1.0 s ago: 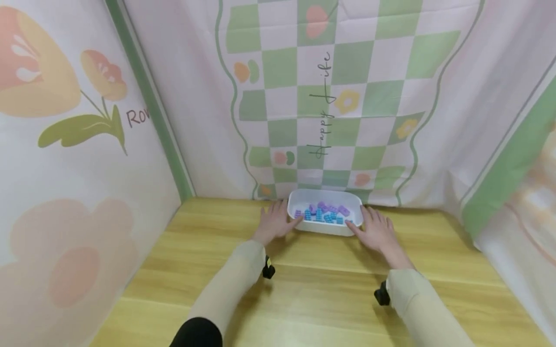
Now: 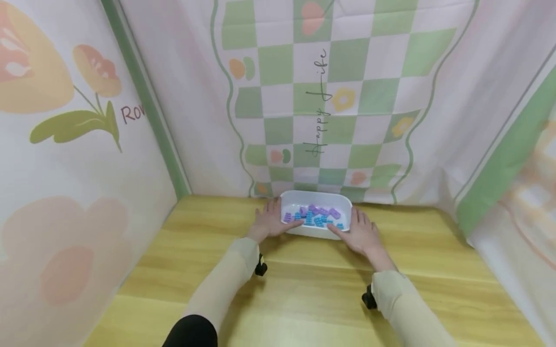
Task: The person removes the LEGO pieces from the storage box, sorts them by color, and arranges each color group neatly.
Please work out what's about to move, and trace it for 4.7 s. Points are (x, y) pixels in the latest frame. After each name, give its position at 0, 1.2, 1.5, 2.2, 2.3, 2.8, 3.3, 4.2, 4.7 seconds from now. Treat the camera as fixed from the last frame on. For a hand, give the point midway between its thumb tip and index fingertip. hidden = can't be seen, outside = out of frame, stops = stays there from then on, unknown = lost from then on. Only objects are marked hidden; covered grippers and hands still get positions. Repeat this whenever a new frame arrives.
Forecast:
white plastic storage box: (316, 215) (286, 232) (282, 235) (277, 241) stops
left hand: (301, 209) (271, 229) (268, 231) (260, 236) unknown
right hand: (353, 215) (325, 233) (321, 237) (312, 242) (307, 238) (269, 244) (268, 247) (282, 241) (286, 234)

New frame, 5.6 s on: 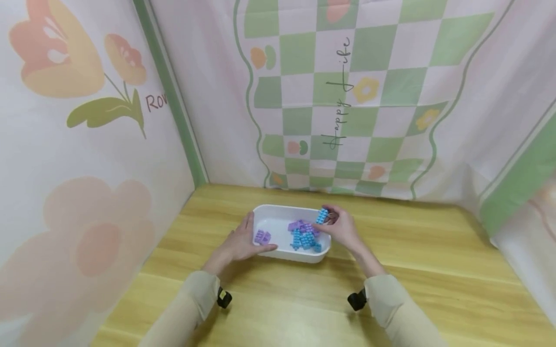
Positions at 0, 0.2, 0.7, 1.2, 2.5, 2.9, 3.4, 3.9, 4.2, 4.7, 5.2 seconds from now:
long blue LEGO axle plate: (322, 216) (331, 218) (357, 229) (359, 235) stops
long blue LEGO axle plate: (297, 239) (297, 239) (297, 239) (297, 239) (297, 239) (296, 238) (296, 238) (295, 238) (295, 230) (334, 219) (379, 234)
right hand: (329, 216) (339, 217) (365, 228) (367, 236) (305, 226) (306, 239) (305, 240) (305, 240) (306, 231) (345, 220) (389, 235)

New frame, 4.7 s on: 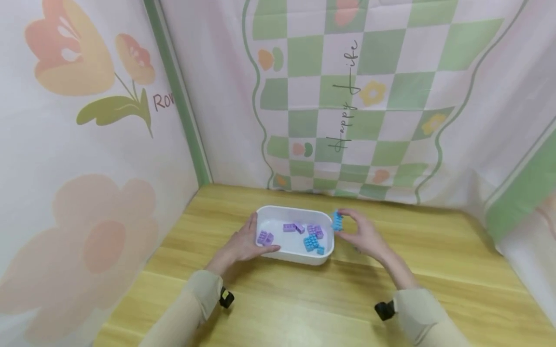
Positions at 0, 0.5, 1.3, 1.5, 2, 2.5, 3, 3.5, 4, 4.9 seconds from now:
long blue LEGO axle plate: (338, 222) (383, 238) (383, 247) stops
blue rectangular LEGO brick: (309, 244) (309, 244) (309, 244) (309, 244) (309, 244) (310, 242) (314, 231) (342, 231) (387, 241) (399, 251)
right hand: (348, 222) (393, 239) (380, 236) (362, 228) (327, 237) (318, 247) (322, 232) (351, 230) (394, 240) (408, 249)

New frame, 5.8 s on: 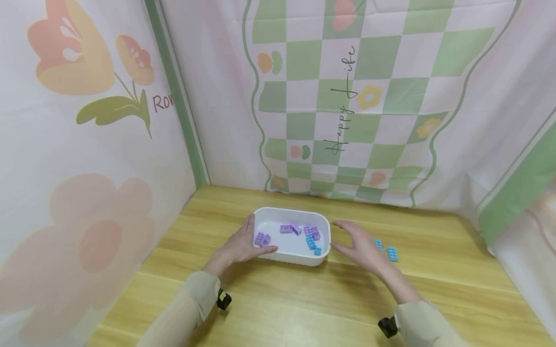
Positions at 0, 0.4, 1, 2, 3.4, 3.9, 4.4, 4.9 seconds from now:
small blue LEGO piece: (311, 242) (311, 242) (311, 241) (310, 244) (351, 235) (403, 250) (404, 258) (404, 258)
right hand: (344, 233) (321, 238) (321, 244) (317, 250) (360, 236) (413, 250) (414, 252) (368, 231)

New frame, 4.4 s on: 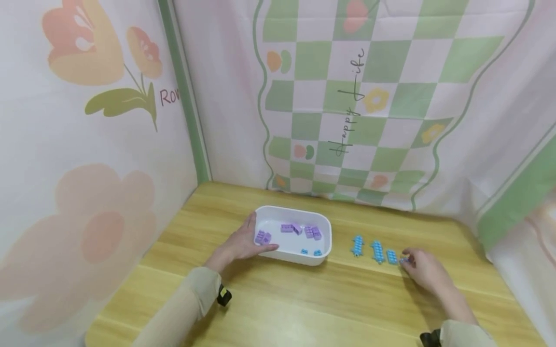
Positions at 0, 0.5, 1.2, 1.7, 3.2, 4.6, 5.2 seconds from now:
small blue LEGO piece: (304, 252) (304, 252) (304, 252) (302, 247) (323, 230) (417, 260) (422, 263)
right hand: (413, 255) (370, 233) (317, 249) (313, 247) (331, 231) (425, 258) (429, 257)

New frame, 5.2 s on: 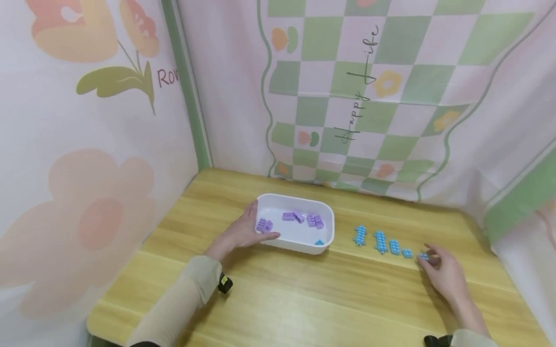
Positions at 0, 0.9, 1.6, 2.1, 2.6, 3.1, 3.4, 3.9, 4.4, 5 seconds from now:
small blue LEGO piece: (320, 243) (320, 243) hidden hidden (312, 233) (314, 227) (332, 218) (420, 244) (438, 262) (437, 264)
right hand: (433, 250) (359, 225) (324, 239) unknown

